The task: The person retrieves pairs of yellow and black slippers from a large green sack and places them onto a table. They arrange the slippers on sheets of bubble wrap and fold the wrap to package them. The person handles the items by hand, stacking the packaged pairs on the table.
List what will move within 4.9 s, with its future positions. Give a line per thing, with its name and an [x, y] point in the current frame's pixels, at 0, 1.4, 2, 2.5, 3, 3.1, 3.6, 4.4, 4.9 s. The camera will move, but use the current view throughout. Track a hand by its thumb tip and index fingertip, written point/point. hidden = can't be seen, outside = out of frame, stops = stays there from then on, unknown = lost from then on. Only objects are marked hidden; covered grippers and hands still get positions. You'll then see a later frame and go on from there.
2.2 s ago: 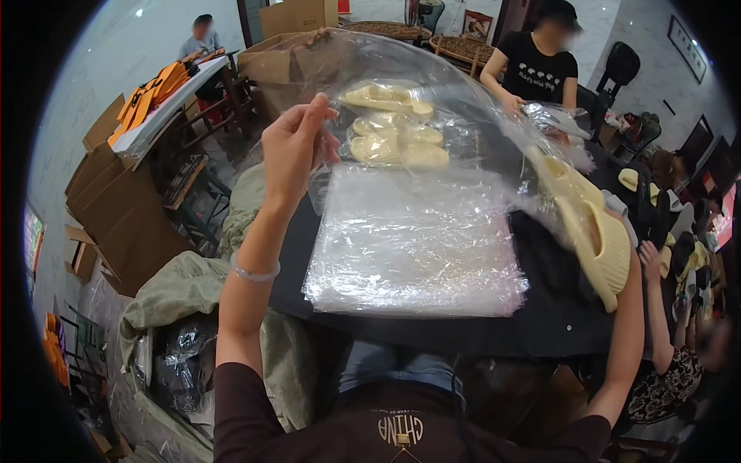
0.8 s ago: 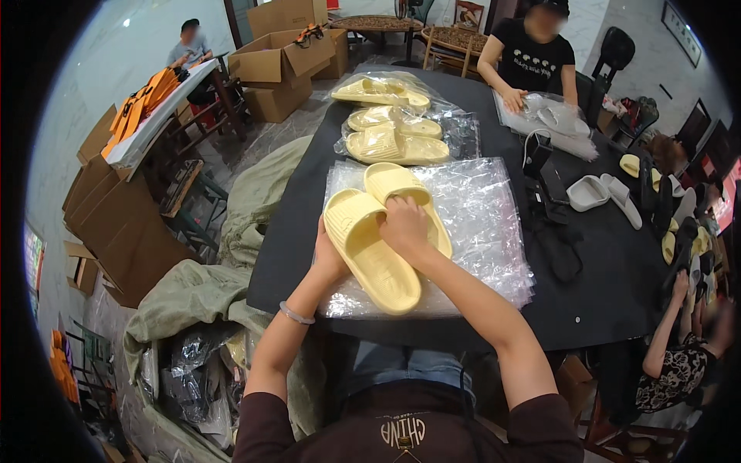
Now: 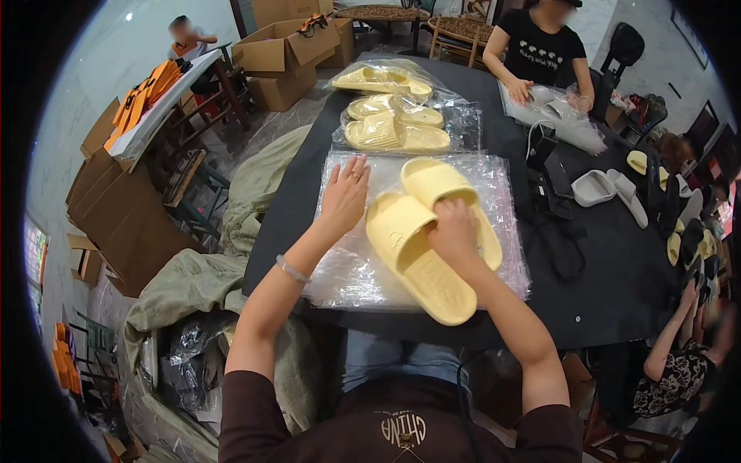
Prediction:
pair of yellow slippers: [433, 235] [408, 221] [406, 222] [406, 222] [406, 222] [406, 222] [403, 219] [458, 218] [460, 216]
left hand: [364, 193]/[359, 167] [359, 212]/[355, 179] unknown
right hand: [434, 224]/[435, 211] [397, 217]/[405, 200] [451, 193]/[450, 180] [514, 175]/[527, 165] [513, 168]/[525, 160] [483, 178]/[492, 166] [394, 208]/[407, 193] [456, 199]/[466, 193] [458, 199]/[469, 192]

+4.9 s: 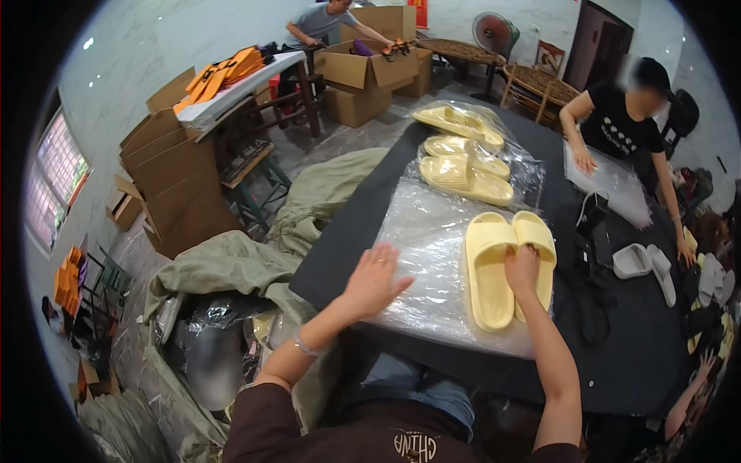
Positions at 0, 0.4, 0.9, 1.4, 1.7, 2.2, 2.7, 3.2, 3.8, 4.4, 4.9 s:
pair of yellow slippers: [509, 266] [511, 265] [449, 287] [513, 304] [623, 291] [631, 351] stops
pair of black slippers: hidden hidden hidden hidden hidden hidden [210, 331] [210, 331] [212, 330] [187, 326] [406, 217]
clear plastic bag: hidden hidden hidden hidden hidden hidden [210, 331] [210, 331] [212, 331] [179, 325] [412, 209]
left hand: [410, 281]/[397, 249] [427, 261]/[417, 235] [420, 271]/[419, 238] [428, 262]/[418, 235] [423, 262]/[412, 236] [422, 262]/[411, 236] [427, 260]/[417, 233] [372, 295]/[359, 272] [236, 295]/[246, 301] [175, 372]/[181, 356] [311, 231]/[333, 232]
right hand: [510, 250]/[521, 245] [511, 249]/[521, 245] [456, 273]/[452, 257] [524, 292]/[521, 275] [635, 292]/[639, 279] [649, 281]/[662, 274] [454, 211]/[438, 204] [451, 217]/[437, 209] [450, 217]/[438, 209] [447, 216]/[432, 210] [513, 185]/[490, 170]

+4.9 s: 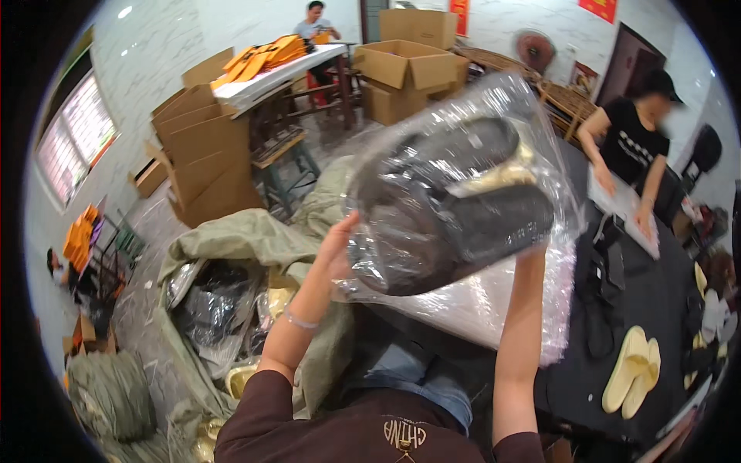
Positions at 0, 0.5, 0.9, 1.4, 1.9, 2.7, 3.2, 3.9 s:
pair of black slippers: [446, 208] [487, 259] [492, 266] [486, 266] [570, 293] [428, 242] [492, 268] [531, 282]
clear plastic bag: [457, 197] [488, 260] [491, 263] [488, 267] [490, 273] stops
left hand: [352, 211]/[372, 215] [433, 228]/[432, 230] [423, 233]/[425, 236] [430, 240]/[425, 225] [432, 253]/[425, 230] [441, 242]/[449, 223] [443, 233]/[444, 212] [466, 256]/[469, 237]
right hand: [543, 196]/[524, 179] [567, 241]/[562, 241] [576, 254]/[566, 241] [492, 270]/[492, 249] [585, 293]/[583, 288] [434, 215]/[446, 220] [496, 252]/[504, 254] [539, 267]/[546, 270]

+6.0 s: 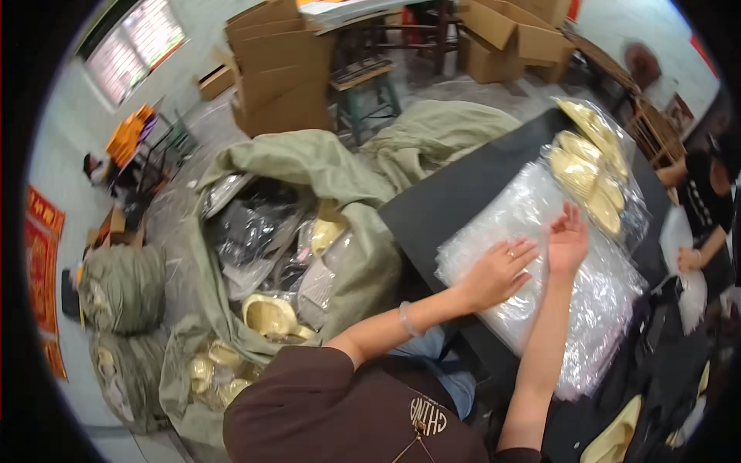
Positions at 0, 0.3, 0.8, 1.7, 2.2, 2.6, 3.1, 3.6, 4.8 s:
pair of black slippers: [255, 229] [255, 229] [255, 229] [254, 244] [325, 166] [576, 248] [569, 278] [569, 278] [586, 301]
clear plastic bag: [255, 229] [255, 229] [255, 229] [250, 244] [353, 157] [577, 249] [557, 271] [572, 282] [585, 294]
left hand: [528, 281]/[534, 251] [322, 233]/[292, 214] [222, 234]/[235, 236] [226, 267]/[232, 265] [236, 217]/[252, 208] [520, 175]/[518, 185] [511, 227]/[517, 194] [505, 245]/[510, 216] [505, 249]/[506, 217]
right hand: [580, 219]/[571, 203] [581, 219]/[571, 203] [579, 219]/[570, 204] [577, 217]/[568, 202] [578, 214]/[568, 201] [641, 268]/[633, 251] [626, 313]/[615, 320] [646, 308]/[645, 298] [599, 318]/[597, 298]

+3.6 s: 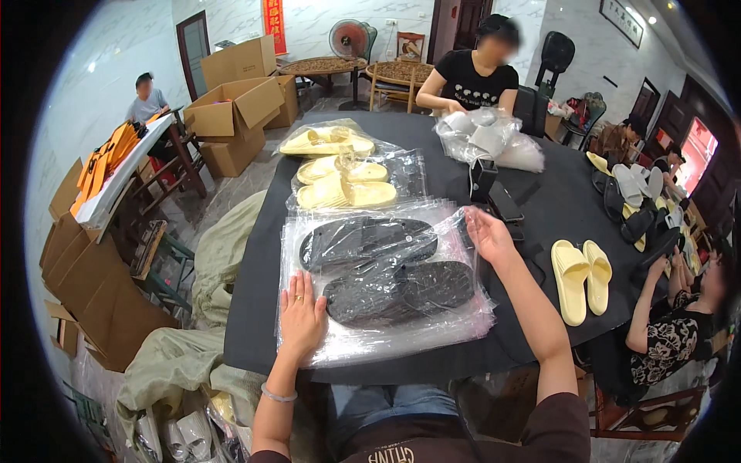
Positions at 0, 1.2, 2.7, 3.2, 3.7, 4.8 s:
pair of black slippers: [386, 270] [419, 266] [571, 270] [576, 282] [340, 314] [376, 285]
left hand: [319, 299]/[304, 276] [323, 301]/[303, 279] [322, 304]/[304, 280] [314, 299]/[305, 279] [308, 310]/[298, 290] [317, 304]/[305, 281]
right hand: [475, 212]/[468, 207] [445, 261]/[426, 254] [543, 282]/[544, 279] [550, 290]/[552, 286] [372, 290]/[371, 278] [376, 272]/[381, 263]

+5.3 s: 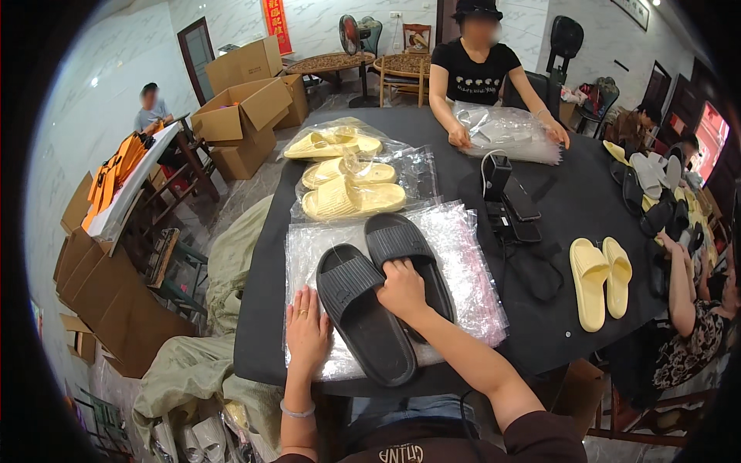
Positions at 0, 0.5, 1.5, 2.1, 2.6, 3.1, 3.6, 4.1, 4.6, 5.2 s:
pair of black slippers: [383, 295] [383, 295] [384, 293] [383, 294] [382, 295] [433, 285] [430, 284] [377, 286] [382, 288] [385, 290]
clear plastic bag: [390, 289] [390, 289] [390, 289] [390, 289] [390, 289] [390, 289] [374, 289] [391, 288] [396, 286] [401, 288]

